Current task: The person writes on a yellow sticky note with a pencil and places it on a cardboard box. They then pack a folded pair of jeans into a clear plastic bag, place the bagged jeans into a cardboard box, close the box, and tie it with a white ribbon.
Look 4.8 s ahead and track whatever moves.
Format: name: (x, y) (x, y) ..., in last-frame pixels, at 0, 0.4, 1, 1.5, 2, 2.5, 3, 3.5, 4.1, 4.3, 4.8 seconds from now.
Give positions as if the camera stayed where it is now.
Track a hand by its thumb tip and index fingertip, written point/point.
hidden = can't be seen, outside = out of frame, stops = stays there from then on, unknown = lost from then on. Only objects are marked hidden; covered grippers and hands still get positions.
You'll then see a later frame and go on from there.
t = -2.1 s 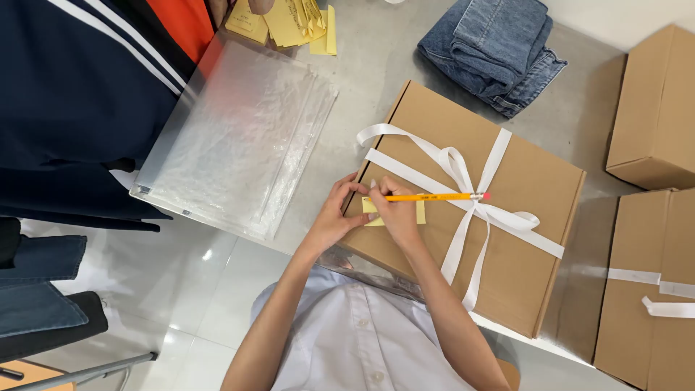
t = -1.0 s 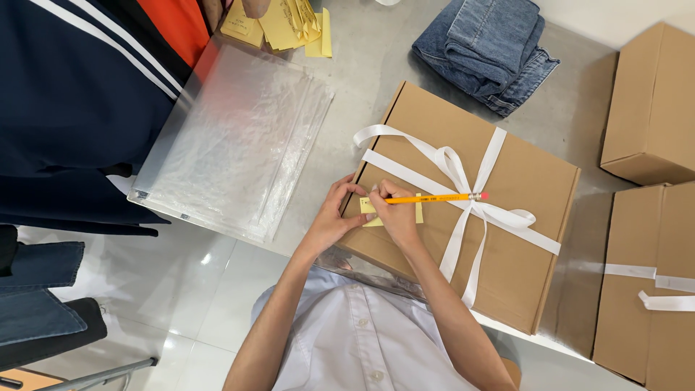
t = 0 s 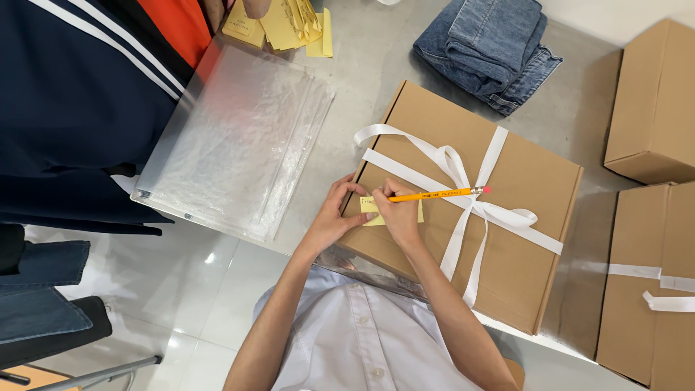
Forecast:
yellow pencil: (431, 195) (427, 203) (443, 215) (439, 199) (442, 201) (442, 200) (442, 200) (442, 199) (450, 196) stops
right hand: (379, 192)/(388, 203) (378, 195)/(387, 206) (383, 186)/(396, 191) (383, 189)/(392, 203) (387, 190)/(395, 203) (389, 191)/(396, 203) (389, 192)/(397, 204) (392, 194)/(400, 207) (397, 192)/(403, 203) stops

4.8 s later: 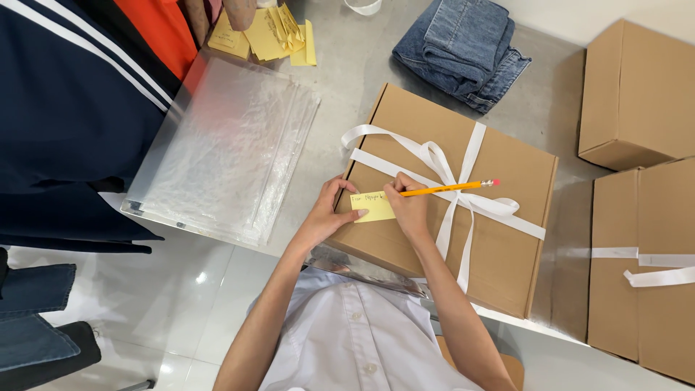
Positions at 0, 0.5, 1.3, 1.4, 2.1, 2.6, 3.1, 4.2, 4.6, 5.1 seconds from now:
yellow pencil: (442, 189) (443, 194) (453, 189) (453, 191) (460, 194) (457, 195) (458, 194) (460, 198) (462, 195) (462, 217)
right hand: (389, 187)/(398, 198) (392, 186)/(400, 198) (397, 185)/(404, 195) (400, 187)/(407, 197) (407, 185)/(414, 197) (404, 185)/(412, 198) (407, 187)/(413, 198) (412, 187)/(416, 198) (412, 186)/(417, 198) (409, 181)/(414, 193)

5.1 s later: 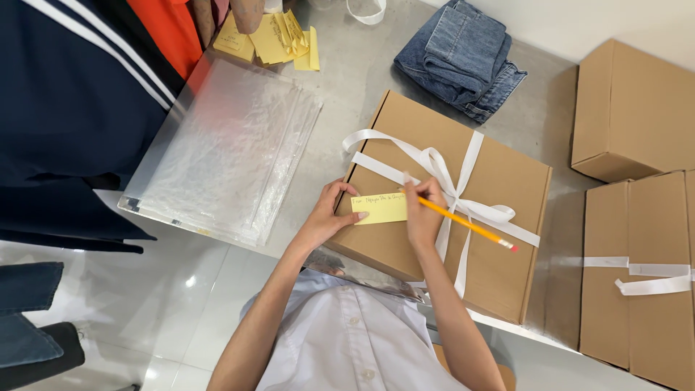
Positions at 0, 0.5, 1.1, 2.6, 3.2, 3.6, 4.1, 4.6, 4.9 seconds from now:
yellow pencil: (460, 220) (416, 203) (416, 204) (420, 206) (421, 209) (426, 203) (435, 200) stops
right hand: (409, 184)/(414, 196) (363, 195)/(373, 210) (364, 200)/(372, 211) (371, 200)/(380, 212) (375, 200)/(382, 211) (377, 200)/(384, 210) (382, 197)/(389, 208) stops

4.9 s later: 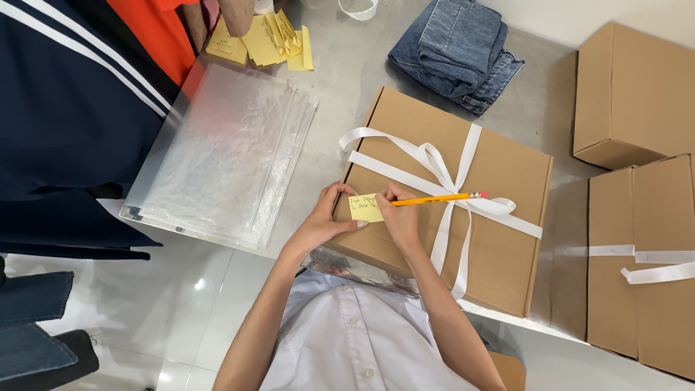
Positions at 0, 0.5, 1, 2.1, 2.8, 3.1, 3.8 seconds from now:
yellow pencil: (432, 199) (436, 203) (445, 200) (453, 207) (447, 202) (449, 198) (455, 197)
right hand: (380, 197)/(389, 207) (384, 196)/(392, 207) (391, 194)/(398, 205) (395, 186)/(405, 201) (395, 193)/(403, 205) (397, 191)/(404, 204) (401, 191)/(408, 203)

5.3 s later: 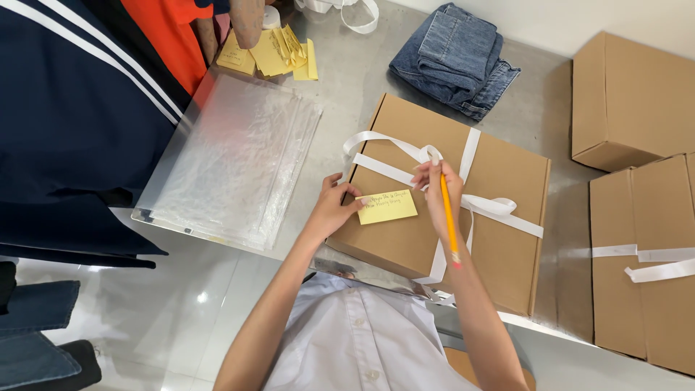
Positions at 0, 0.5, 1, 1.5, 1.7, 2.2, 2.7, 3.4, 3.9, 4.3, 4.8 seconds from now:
yellow pencil: (448, 215) (400, 124) (401, 121) (359, 59) (338, 65) (319, 63) stops
yellow sticky note: (387, 206) (388, 209) (380, 179) (280, 129) (266, 125) (344, 120) (498, 170) (485, 201) (454, 180) (446, 183) (438, 206)
left hand: (367, 203)/(359, 198) (357, 188)/(349, 183) (352, 176)/(346, 176) (257, 144)/(252, 145) (249, 143)/(239, 144) (319, 127)/(321, 115) (426, 174)/(427, 174) (454, 182)/(449, 182) (437, 178)/(432, 183) (404, 187)/(409, 175) (404, 184)/(405, 184)
right hand: (436, 159)/(419, 168) (435, 123)/(437, 115) (451, 110)/(452, 111) (367, 79)/(371, 80) (345, 87)/(352, 86) (361, 110)/(352, 90) (514, 182)/(524, 173) (504, 200)/(507, 193) (473, 179)/(477, 173) (467, 186)/(470, 179) (464, 202)/(461, 192)

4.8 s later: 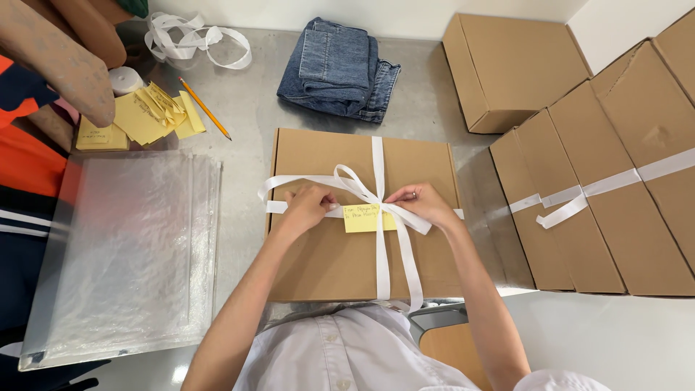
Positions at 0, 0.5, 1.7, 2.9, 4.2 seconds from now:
yellow sticky note: (370, 218) (367, 218) (372, 227) outside outside
cardboard box tied with white ribbon: (365, 214) (365, 214) (375, 232) outside outside
left hand: (331, 208)/(333, 208) (337, 204)/(335, 201) (296, 228)/(274, 237) (420, 194)/(441, 131) outside
right hand: (392, 207)/(387, 198) (387, 210)/(387, 202) (455, 232)/(462, 234) outside outside

